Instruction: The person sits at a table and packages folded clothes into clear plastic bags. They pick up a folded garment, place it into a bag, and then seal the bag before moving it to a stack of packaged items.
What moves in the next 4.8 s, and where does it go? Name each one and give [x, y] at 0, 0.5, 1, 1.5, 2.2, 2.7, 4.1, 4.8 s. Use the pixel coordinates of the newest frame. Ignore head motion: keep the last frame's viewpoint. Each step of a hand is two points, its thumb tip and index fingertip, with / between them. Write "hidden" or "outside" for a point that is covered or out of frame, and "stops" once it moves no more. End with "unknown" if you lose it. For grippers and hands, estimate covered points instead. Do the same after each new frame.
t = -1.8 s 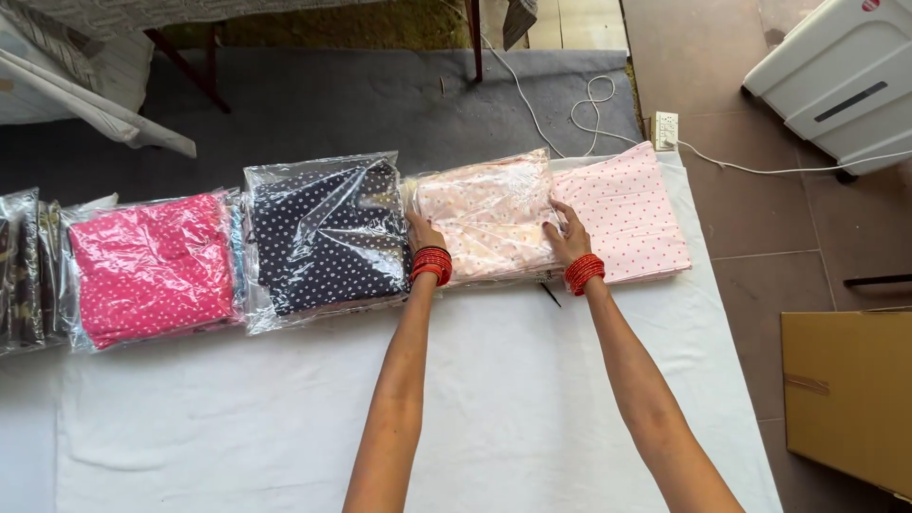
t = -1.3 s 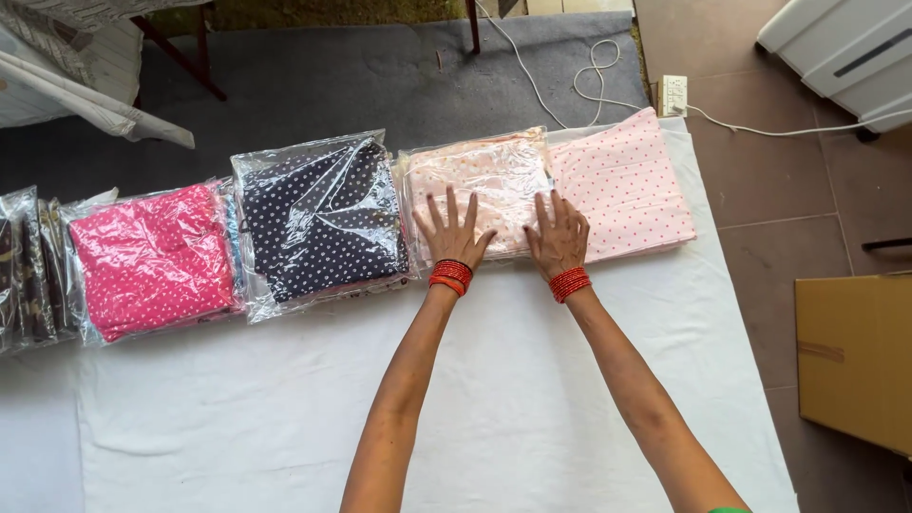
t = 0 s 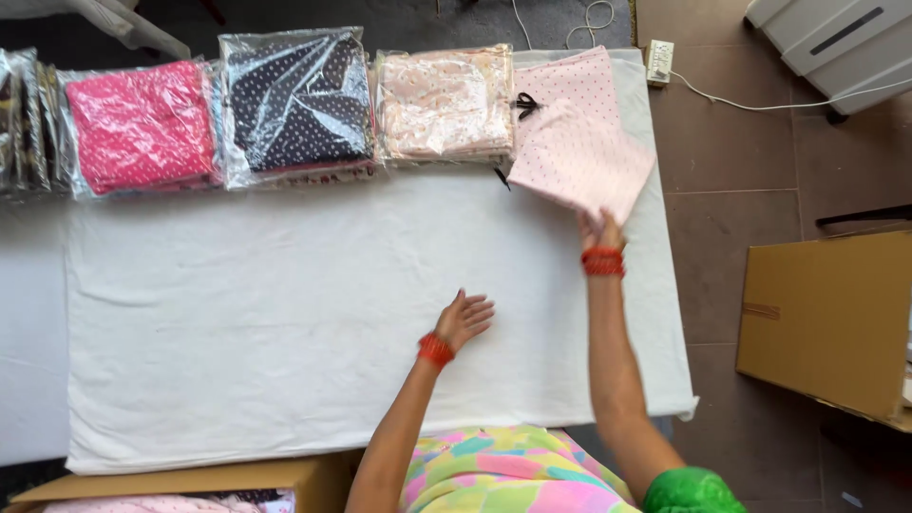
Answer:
folded light pink polka-dot garment with black drawstring: [581, 161] [580, 326] [462, 293] [457, 298] [479, 293] [479, 293] [466, 281] [468, 282]
left hand: [459, 290]/[483, 299] [504, 300]/[521, 295] [430, 342]/[418, 322] outside outside outside outside/[86, 512] [75, 503]/[48, 489]
right hand: [606, 210]/[606, 207] [603, 380]/[617, 362] [526, 328]/[532, 295] [523, 315]/[528, 305] [535, 312]/[543, 314] [532, 316]/[543, 317] [522, 309]/[530, 309] [519, 312]/[527, 313]

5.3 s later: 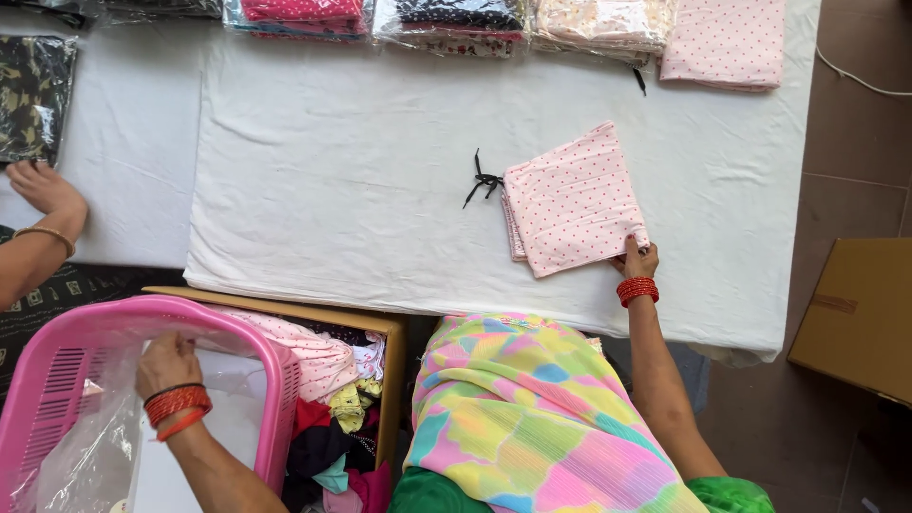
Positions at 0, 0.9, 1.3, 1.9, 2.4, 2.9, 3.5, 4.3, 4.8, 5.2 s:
folded light pink polka-dot garment with black drawstring: [574, 201] [590, 185] [590, 185] [590, 185] [576, 191] [580, 197] [597, 191] [545, 228] [567, 205] [569, 205]
clear plastic bag: [107, 427] [457, 192] [459, 152] [486, 104] [447, 116] [489, 83] [475, 199] [519, 197] stops
left hand: [188, 343]/[184, 341] [538, 245]/[544, 236] [525, 258]/[518, 257] [495, 209]/[507, 201] [452, 179]/[453, 156] [470, 138]/[483, 140] [512, 226]/[504, 243] [514, 256]/[512, 254] [559, 273]/[547, 261] [543, 278]/[554, 258]
right hand: [630, 235]/[636, 238] [543, 224]/[552, 197] [513, 216]/[512, 191] [545, 191]/[537, 196] [618, 229]/[655, 229] [551, 236]/[558, 244] [596, 235]/[595, 234] [574, 273]/[580, 257] [554, 238]/[578, 215] [554, 251]/[567, 221]

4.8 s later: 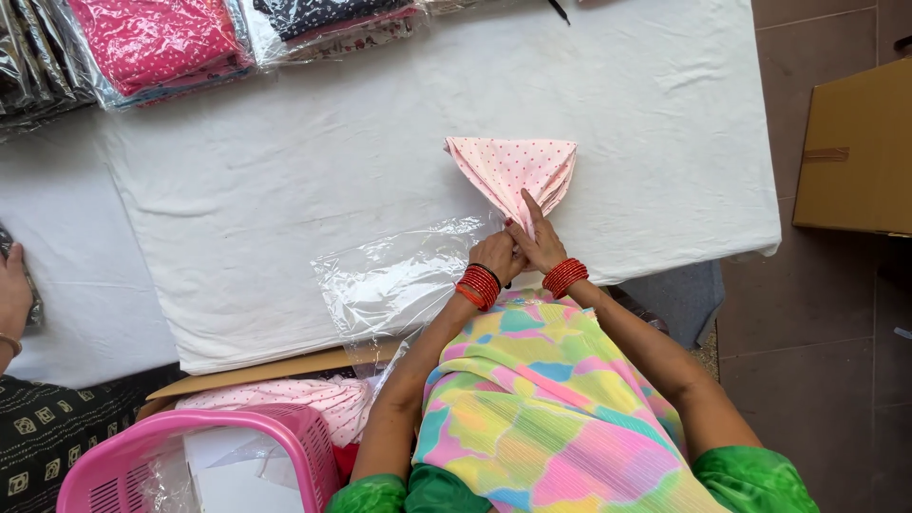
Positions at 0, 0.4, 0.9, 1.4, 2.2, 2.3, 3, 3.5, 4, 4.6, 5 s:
folded light pink polka-dot garment with black drawstring: [516, 180] [519, 178] [538, 172] [477, 160] [495, 167] [496, 169] [482, 211] [505, 213] [506, 230] [472, 206] [449, 169]
clear plastic bag: [399, 288] [399, 288] [375, 240] [348, 246] [351, 207] [357, 201] [375, 176] [405, 175] [444, 187] [470, 171] [463, 174]
left hand: [526, 255]/[512, 245] [512, 265]/[519, 239] [445, 234]/[446, 215] [429, 201]/[429, 195] [416, 195]/[414, 185] [413, 188]/[415, 176] [453, 178]/[457, 143] [471, 205]/[491, 160] [487, 217]/[511, 176] [533, 244]/[563, 204] [542, 244]/[567, 212]
right hand: [510, 223]/[529, 189] [515, 235]/[521, 197] [563, 206]/[553, 179] [541, 200]/[516, 182] [540, 219]/[524, 199] [542, 220]/[523, 203] [536, 241]/[519, 229] [555, 237]/[535, 217] [546, 255]/[545, 209] [524, 245]/[522, 218] [515, 217]/[531, 196]

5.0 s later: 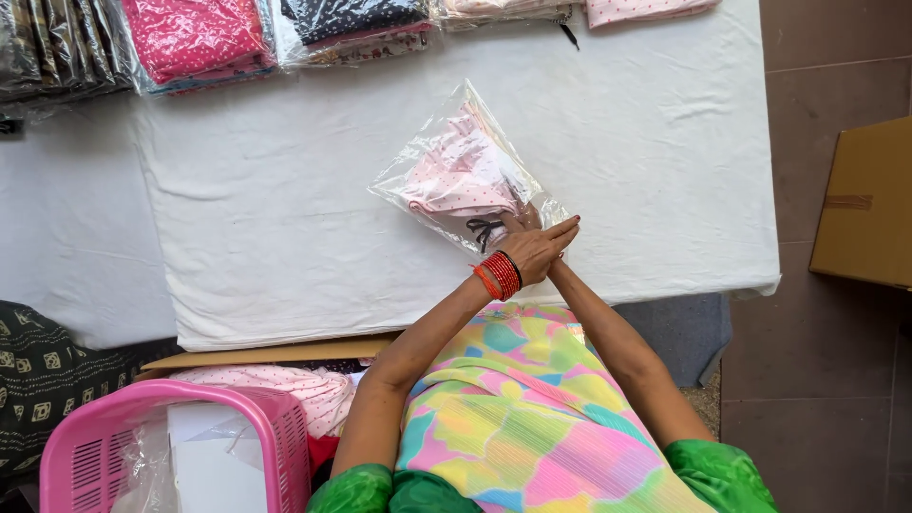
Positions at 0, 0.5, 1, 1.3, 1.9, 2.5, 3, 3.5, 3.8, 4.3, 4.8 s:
clear plastic bag: [466, 174] [469, 181] [477, 196] [480, 194] [471, 191] [455, 184] [461, 180] [456, 173] [459, 179] [450, 179] [448, 177]
left hand: [547, 256]/[573, 227] [482, 224]/[471, 198] [419, 209]/[394, 210] [388, 199]/[386, 195] [419, 227]/[427, 226] [447, 250]/[438, 239] [450, 248]/[448, 241] [434, 232]/[423, 231] [401, 193]/[388, 189] [432, 238]/[417, 231] [442, 242]/[430, 241]
right hand: [523, 229]/[540, 210] [498, 252]/[499, 218] [450, 248]/[441, 212] [448, 223]/[435, 194] [409, 210]/[402, 179] [398, 188]/[382, 164] [447, 150]/[452, 113] [423, 191]/[420, 159] [404, 202]/[384, 171] [395, 182]/[374, 156] [380, 156]/[372, 137]

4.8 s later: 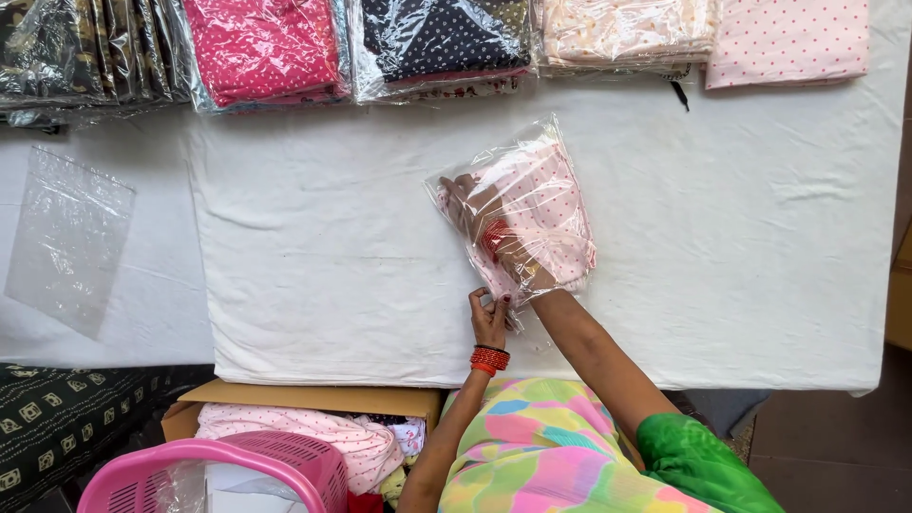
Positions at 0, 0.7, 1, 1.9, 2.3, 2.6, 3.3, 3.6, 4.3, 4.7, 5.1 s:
folded light pink polka-dot garment with black drawstring: [520, 219] [497, 207] [492, 204] [496, 192] [500, 191] [505, 194] [564, 253] [554, 256] [557, 251] [560, 252] [573, 250]
clear plastic bag: [519, 225] [498, 214] [495, 212] [508, 205] [512, 207] [511, 207] [565, 263] [554, 259] [559, 258] [562, 260] [577, 270]
left hand: [505, 296]/[490, 291] [486, 290]/[469, 282] [492, 294]/[471, 283] [483, 308]/[475, 280] [488, 313]/[504, 306] [496, 308]/[504, 298] [512, 346]/[519, 340] [506, 308]/[503, 312] [494, 315]/[493, 312] [521, 337]/[491, 301] [523, 335]/[523, 318]
right hand: [452, 200]/[446, 178] [442, 201]/[438, 183] [423, 220]/[413, 182] [535, 259]/[534, 224] [637, 288]/[637, 261] [628, 262]/[594, 245] [653, 349]/[646, 342] [637, 312]/[634, 317] [660, 317]/[657, 321] [644, 336]/[654, 317] [673, 336]/[666, 306]

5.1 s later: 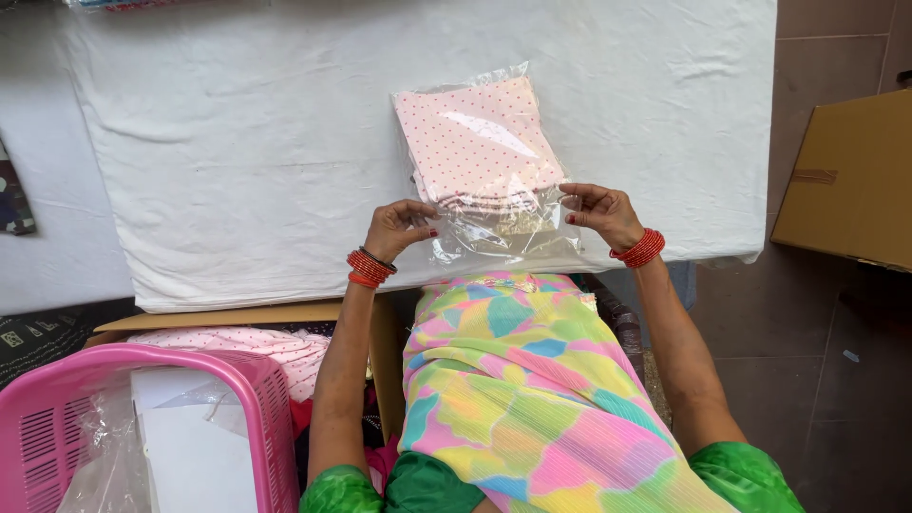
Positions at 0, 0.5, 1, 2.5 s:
folded light pink polka-dot garment with black drawstring: [476, 145] [479, 129] [451, 157] [463, 181]
clear plastic bag: [482, 165] [480, 129] [450, 159] [463, 181]
left hand: [433, 232]/[432, 215] [413, 181]/[414, 157] [405, 217]/[360, 211] [484, 179]/[509, 168]
right hand: [570, 217]/[563, 190] [574, 165]/[571, 149] [514, 212]/[518, 206] [535, 146]/[481, 163]

